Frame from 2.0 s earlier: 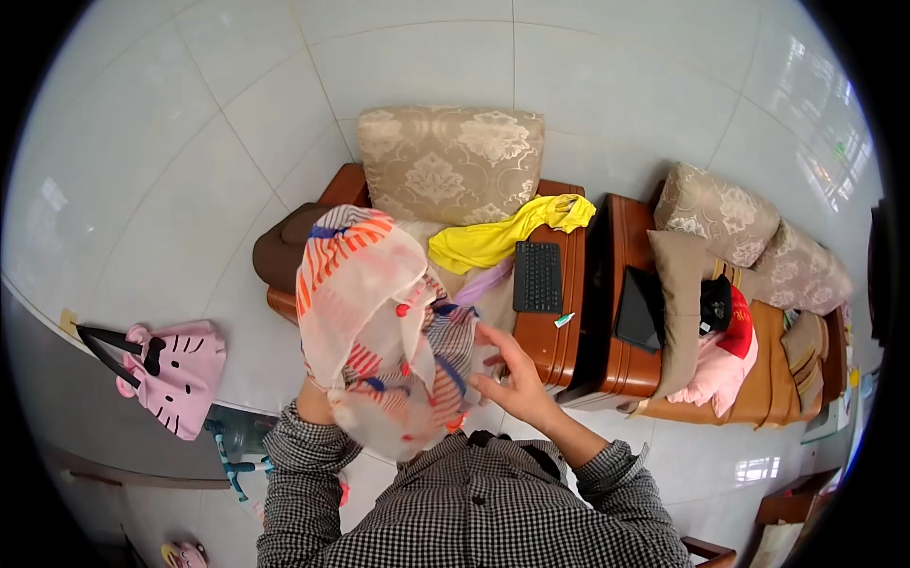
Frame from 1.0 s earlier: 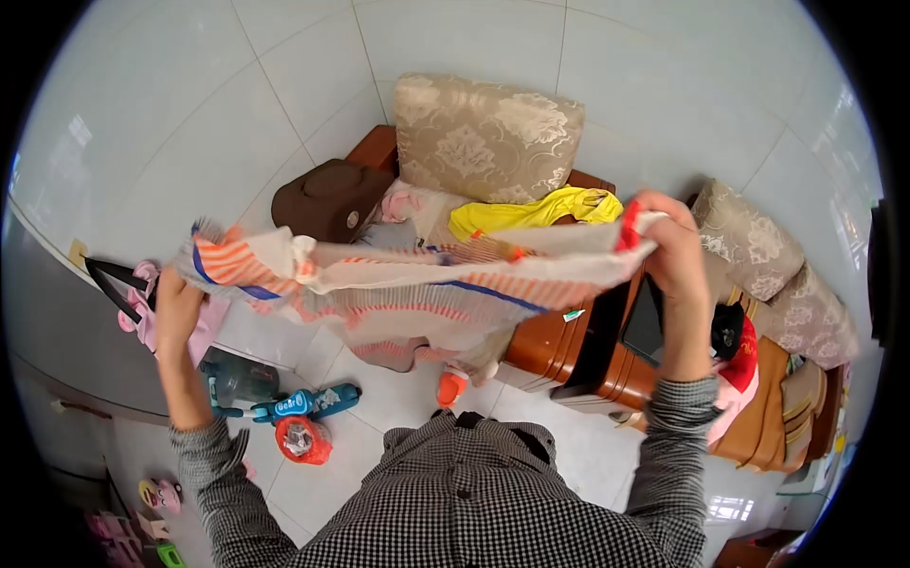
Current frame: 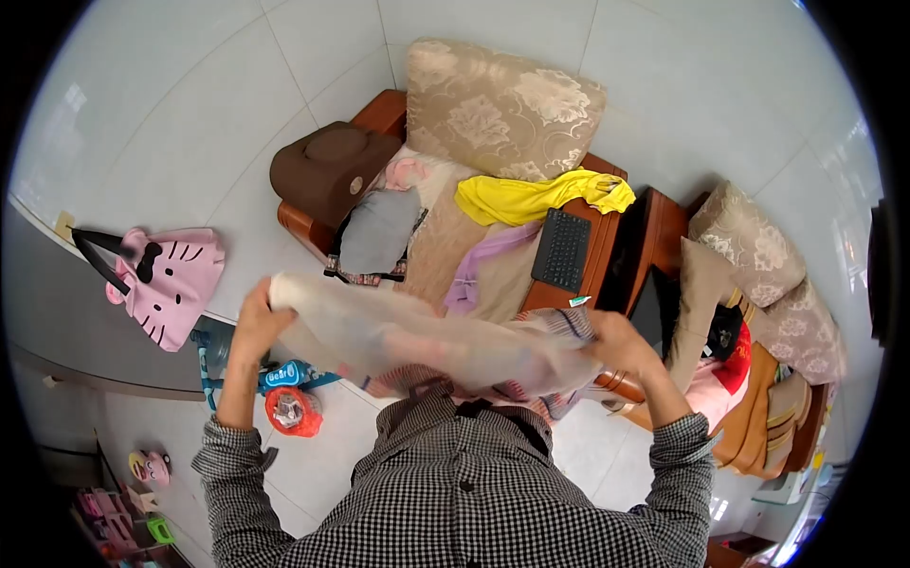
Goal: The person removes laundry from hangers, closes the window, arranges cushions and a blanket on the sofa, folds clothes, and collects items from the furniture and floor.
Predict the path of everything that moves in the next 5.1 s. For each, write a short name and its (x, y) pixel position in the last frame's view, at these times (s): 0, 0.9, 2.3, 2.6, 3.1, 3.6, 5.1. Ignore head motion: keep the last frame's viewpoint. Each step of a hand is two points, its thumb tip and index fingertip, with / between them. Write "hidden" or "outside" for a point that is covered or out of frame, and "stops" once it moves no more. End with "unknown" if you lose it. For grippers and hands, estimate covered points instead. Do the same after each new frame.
sheer patterned scarf: (434, 348) (462, 302) (416, 235) (384, 212) (400, 201) (413, 184) (410, 192)
tan cushion with gold stripes: (697, 310) (697, 310) (697, 310) (697, 310) (697, 310) (697, 310) (632, 261)
left hand: (295, 311)/(293, 282) (506, 334)/(508, 320) (401, 242)/(398, 239) (368, 224)/(355, 215) (385, 204)/(388, 214) (394, 192)/(388, 200) (650, 270)/(639, 254)
right hand: (581, 350)/(577, 321) (491, 294)/(475, 288) (427, 236)/(417, 244) (427, 258)/(426, 266) (456, 306)/(457, 314) (590, 332)/(600, 334) (631, 305)/(634, 289)

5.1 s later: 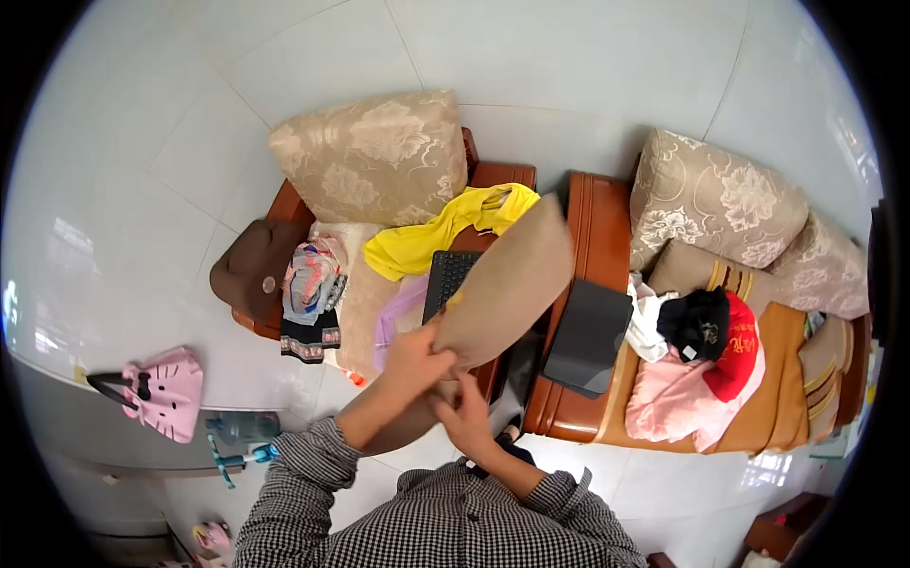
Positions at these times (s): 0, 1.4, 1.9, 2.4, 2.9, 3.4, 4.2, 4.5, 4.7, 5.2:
tan cushion with gold stripes: (476, 319) (349, 216) (354, 223) (364, 222) (363, 223) (365, 231) stops
yellow garment: (444, 227) (444, 227) (444, 227) (469, 219) (353, 131) (428, 328) (520, 459) (423, 392) (371, 320) (465, 350)
left hand: (450, 352)/(445, 329) (328, 153)/(333, 154) (335, 208)/(333, 191) (328, 204)/(322, 204) (344, 200)/(339, 199) (397, 293)/(399, 292) (464, 333)/(463, 329) (402, 403)/(412, 399) (355, 333)/(364, 328) (462, 323)/(467, 319)
right hand: (434, 398)/(448, 372) (305, 242)/(316, 240) (356, 204)/(363, 194) (447, 206)/(448, 205) (320, 152)/(317, 133) (435, 453)/(465, 408) (510, 528)/(542, 511) (346, 378)/(354, 358) (368, 379)/(376, 365) (525, 355)/(530, 354)

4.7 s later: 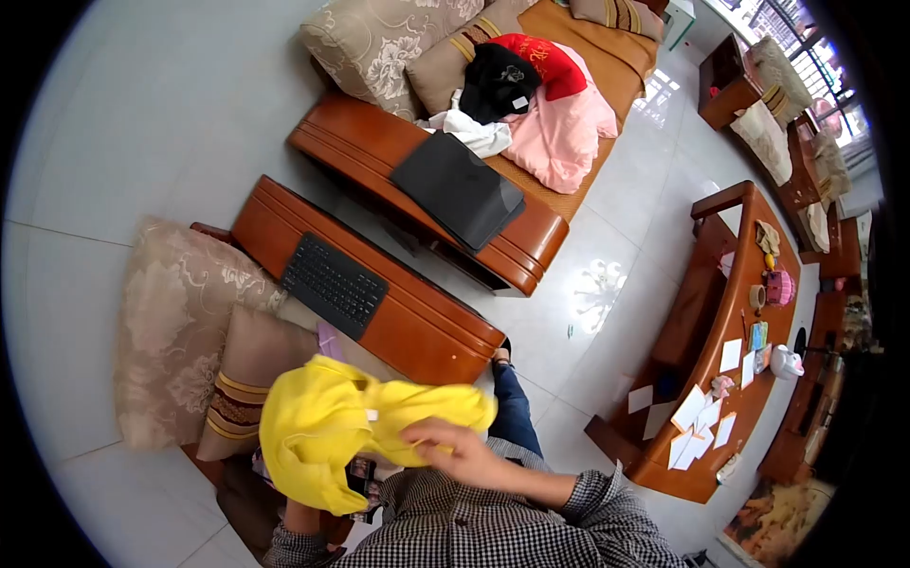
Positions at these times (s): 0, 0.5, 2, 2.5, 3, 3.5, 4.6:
yellow garment: (348, 422) (411, 315) (430, 348) stops
blue picture book: hidden hidden (385, 230) (383, 226) (382, 236) (405, 246) (325, 288)
left hand: (359, 445)/(356, 432) (386, 318)/(383, 310) (276, 217)/(273, 209) (276, 217)/(273, 210) (276, 216)/(275, 208) (284, 209)/(283, 209) (313, 308)/(310, 305)
right hand: (421, 452)/(405, 438) (447, 263)/(449, 258) (393, 242)/(398, 228) (354, 238)/(351, 230) (386, 247)/(392, 247) (427, 262)/(438, 261) (474, 368)/(477, 356)

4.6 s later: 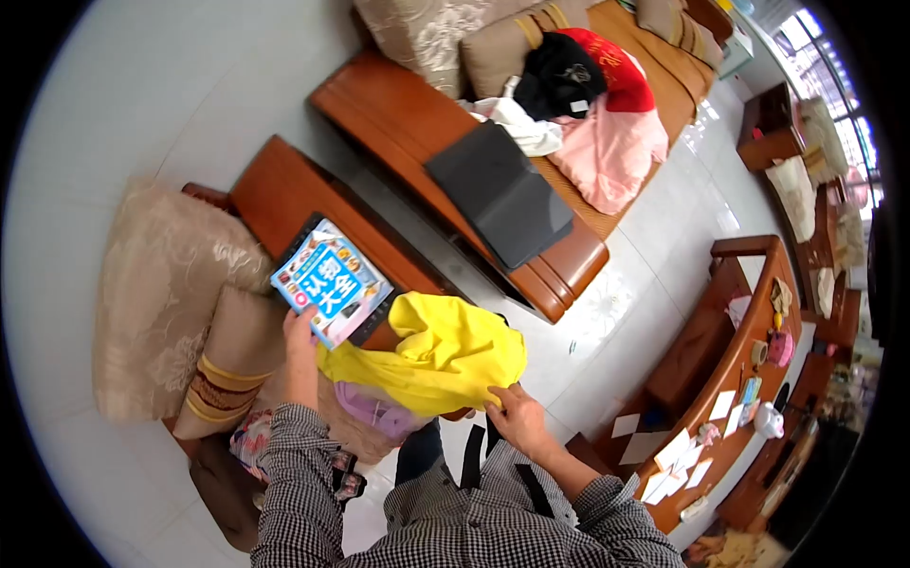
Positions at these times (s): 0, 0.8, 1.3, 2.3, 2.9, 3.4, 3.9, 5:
small teal and white packet: (573, 346) (573, 346) (573, 346) (574, 345) (550, 365) hidden hidden hidden
small green wrapper: hidden hidden hidden (615, 298) (605, 364) hidden hidden (663, 489)
left hand: (314, 304)/(312, 298) (505, 354)/(493, 339) (499, 382)/(498, 378) (577, 347)/(573, 343) (558, 369)/(552, 365) (466, 324)/(452, 318) (428, 331)/(415, 322) (666, 488)/(665, 482)
right hand: (491, 405)/(496, 391) (599, 386)/(594, 386) (636, 364)/(633, 368) (613, 300)/(617, 305) (608, 365)/(603, 362) (639, 356)/(638, 361) (598, 369)/(590, 378) (664, 492)/(665, 488)

